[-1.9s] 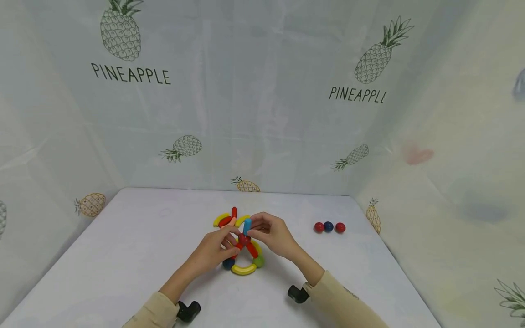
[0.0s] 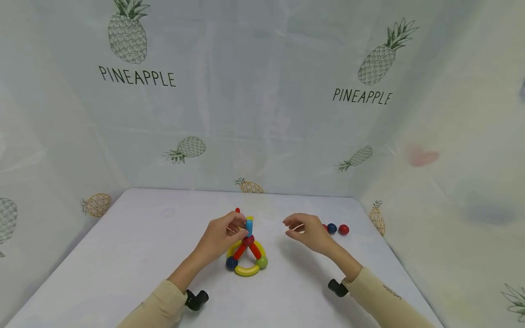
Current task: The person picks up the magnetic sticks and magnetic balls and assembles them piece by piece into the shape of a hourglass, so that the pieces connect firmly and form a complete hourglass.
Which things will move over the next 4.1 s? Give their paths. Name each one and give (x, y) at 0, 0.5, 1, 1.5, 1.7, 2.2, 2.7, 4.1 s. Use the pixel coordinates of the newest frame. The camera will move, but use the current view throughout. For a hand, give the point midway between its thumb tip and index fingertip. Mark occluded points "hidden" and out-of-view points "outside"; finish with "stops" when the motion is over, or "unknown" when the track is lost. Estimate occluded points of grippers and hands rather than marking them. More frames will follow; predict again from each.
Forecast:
red magnetic ball: (323, 227) (323, 227) (323, 229) (315, 234) (305, 232) (277, 219) (264, 217) (257, 218)
right hand: (286, 231) (322, 228) (323, 231) (315, 238) (307, 236) (277, 223) (263, 221) (258, 220)

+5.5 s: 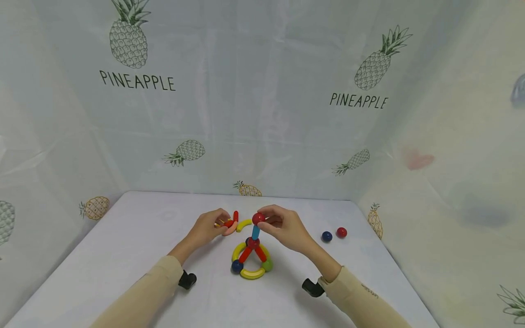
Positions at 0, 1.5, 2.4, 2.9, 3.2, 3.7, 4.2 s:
red magnetic ball: (258, 219) (269, 218) stops
red magnetic stick: (229, 223) (230, 223) (244, 224) (252, 229) stops
left hand: (228, 227) (228, 225) (245, 227) (253, 233) stops
right hand: (259, 222) (270, 220) stops

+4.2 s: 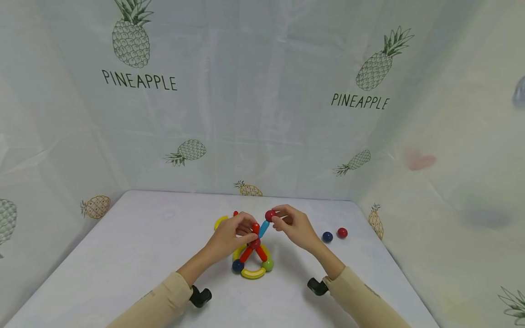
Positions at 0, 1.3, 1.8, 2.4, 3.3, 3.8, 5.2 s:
light blue magnetic stick: (264, 228) (263, 227) (261, 224) (258, 222) (257, 222) (256, 222) (252, 224)
red magnetic ball: (271, 216) (268, 214) (263, 212) (260, 212) (258, 211) (257, 211) (251, 212)
dark blue magnetic ball: (327, 237) (327, 237) (327, 237) (327, 237) (328, 236) (324, 238) (263, 218)
left hand: (257, 234) (254, 225) (260, 212) (260, 213) (257, 213) (255, 213) (249, 213)
right hand: (272, 217) (270, 215) (267, 214) (267, 214) (325, 235) (325, 243) (265, 221)

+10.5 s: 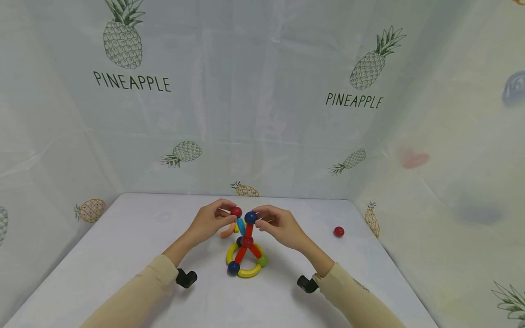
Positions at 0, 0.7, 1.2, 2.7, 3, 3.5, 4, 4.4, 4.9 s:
yellow curved magnetic stick: hidden hidden hidden (251, 225) (252, 225) (258, 221) (254, 190) (246, 193) (248, 192)
right hand: (254, 220) (257, 220) (254, 221) (255, 226) (253, 226) (261, 226) (254, 198) (247, 200) (248, 198)

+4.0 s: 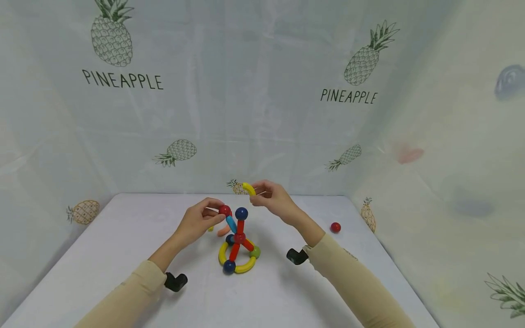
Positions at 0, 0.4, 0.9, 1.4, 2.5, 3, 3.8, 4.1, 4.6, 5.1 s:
light blue magnetic stick: (231, 224) (231, 225) (232, 225) (238, 225) (245, 226) stops
red magnetic ball: (224, 210) (224, 211) (225, 211) (232, 211) (241, 211) stops
red magnetic stick: (240, 227) (240, 227) (243, 227) (251, 225) (258, 231) stops
dark blue magnetic ball: (241, 213) (241, 213) (245, 213) (256, 212) (269, 220) stops
yellow curved magnetic stick: (249, 189) (241, 192) (243, 190) (252, 192) (257, 207) (259, 209) stops
left hand: (224, 213) (223, 213) (224, 213) (232, 213) (242, 213) (243, 212) (243, 212) (235, 211) (232, 217) (227, 224)
right hand: (249, 196) (243, 199) (243, 196) (252, 196) (258, 209) stops

